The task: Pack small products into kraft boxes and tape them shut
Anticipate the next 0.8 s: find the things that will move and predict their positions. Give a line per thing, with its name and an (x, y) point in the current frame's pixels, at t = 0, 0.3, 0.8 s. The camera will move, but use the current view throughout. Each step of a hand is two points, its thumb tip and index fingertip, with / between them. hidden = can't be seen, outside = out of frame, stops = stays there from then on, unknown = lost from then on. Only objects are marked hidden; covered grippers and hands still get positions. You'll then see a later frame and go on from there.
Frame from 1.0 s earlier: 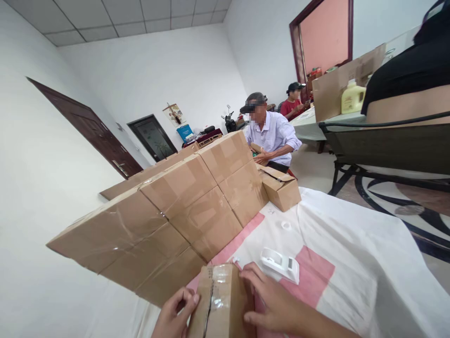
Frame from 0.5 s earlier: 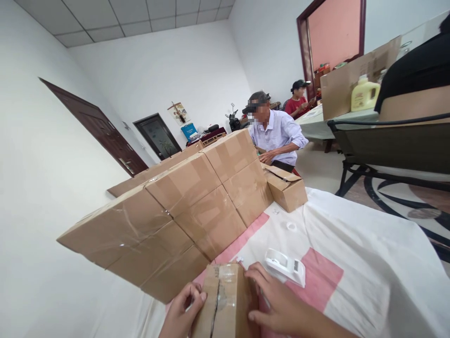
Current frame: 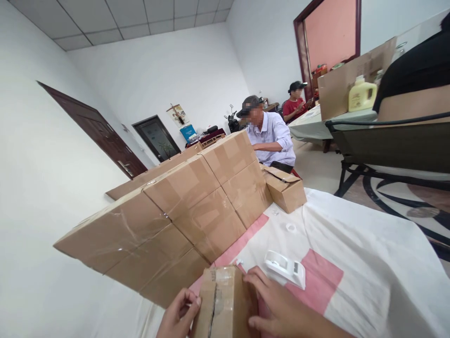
taped kraft box: (224, 304) (225, 303) (232, 316)
left hand: (199, 294)/(193, 308) (198, 291)/(200, 293) (210, 299)/(214, 302)
right hand: (254, 333)/(243, 287) (254, 325)/(244, 280) outside/(237, 284)

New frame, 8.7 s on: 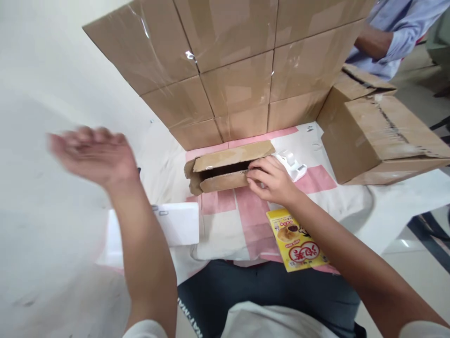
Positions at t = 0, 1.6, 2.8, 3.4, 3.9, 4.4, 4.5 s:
kraft box with flaps: (231, 169) (232, 168) (233, 176) (219, 185) (241, 221) (225, 205) (226, 205)
yellow snack box: (298, 241) (298, 241) (298, 241) (271, 228) (233, 208) (217, 198) (218, 197)
right hand: (251, 179)/(248, 179) (251, 178)/(248, 180) (272, 181)/(271, 181) unknown

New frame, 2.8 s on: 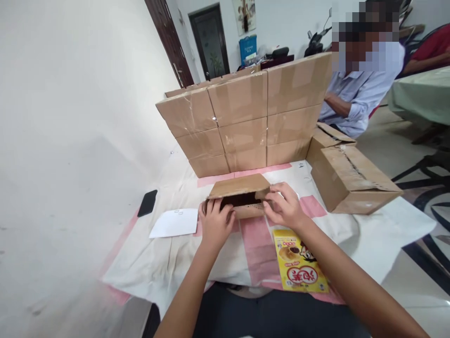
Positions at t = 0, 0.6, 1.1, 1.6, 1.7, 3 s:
kraft box with flaps: (238, 198) (227, 204) (244, 234) (231, 220) (232, 221) (242, 220)
yellow snack box: (300, 262) (270, 240) (238, 216) (225, 215) (225, 215) (230, 208)
left hand: (231, 212)/(232, 208) (222, 214)/(222, 216) (227, 243)/(232, 241) (222, 244)/(227, 243) (222, 244)/(228, 243) (212, 263)/(221, 256)

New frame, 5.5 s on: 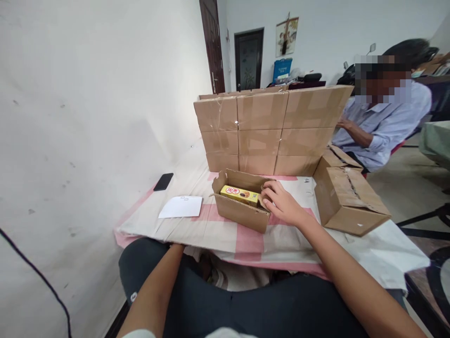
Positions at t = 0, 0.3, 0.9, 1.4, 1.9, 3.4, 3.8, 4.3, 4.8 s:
right hand: (264, 200)/(262, 201) (266, 202)/(258, 199) (268, 201)/(258, 194) (269, 202)/(257, 194) (278, 212)/(260, 195) (290, 185)/(284, 187) (292, 191)/(290, 203) (290, 196)/(289, 203) (289, 196)/(289, 203)

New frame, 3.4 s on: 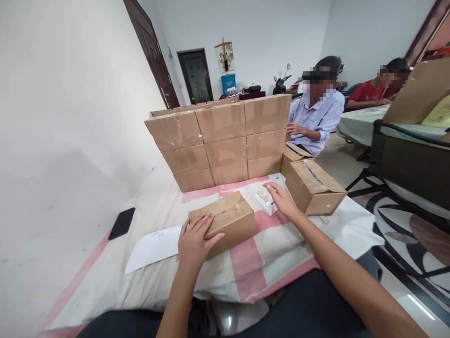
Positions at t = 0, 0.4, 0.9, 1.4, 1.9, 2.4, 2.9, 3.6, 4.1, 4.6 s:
right hand: (267, 187)/(262, 189) (269, 190)/(271, 202) (269, 196)/(270, 203) (268, 196)/(270, 203) (269, 190)/(271, 196) (267, 192)/(268, 196) (264, 199)/(267, 196) (263, 197)/(269, 195) (266, 201)/(271, 195) (267, 202)/(270, 198)

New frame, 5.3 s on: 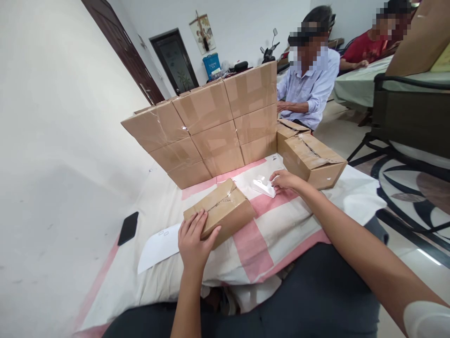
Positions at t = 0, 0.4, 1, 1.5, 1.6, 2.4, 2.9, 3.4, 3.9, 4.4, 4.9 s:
left hand: (216, 226)/(208, 214) (216, 226)/(208, 213) (216, 226)/(208, 215) (215, 226)/(207, 214) (215, 226)/(207, 214) (215, 225)/(208, 213) (214, 226)/(207, 214) (215, 226)/(206, 213) (215, 225)/(207, 213) (219, 231)/(221, 227) (231, 237)/(234, 234)
right hand: (269, 185)/(270, 181) (271, 188)/(278, 187) (271, 190)/(279, 187) (270, 189)/(281, 188) (270, 189)/(282, 188) (272, 189)/(283, 190) (275, 190)/(281, 191) (277, 189)/(281, 190) (276, 189)/(279, 191) (250, 220)/(246, 221) (241, 241)/(240, 244)

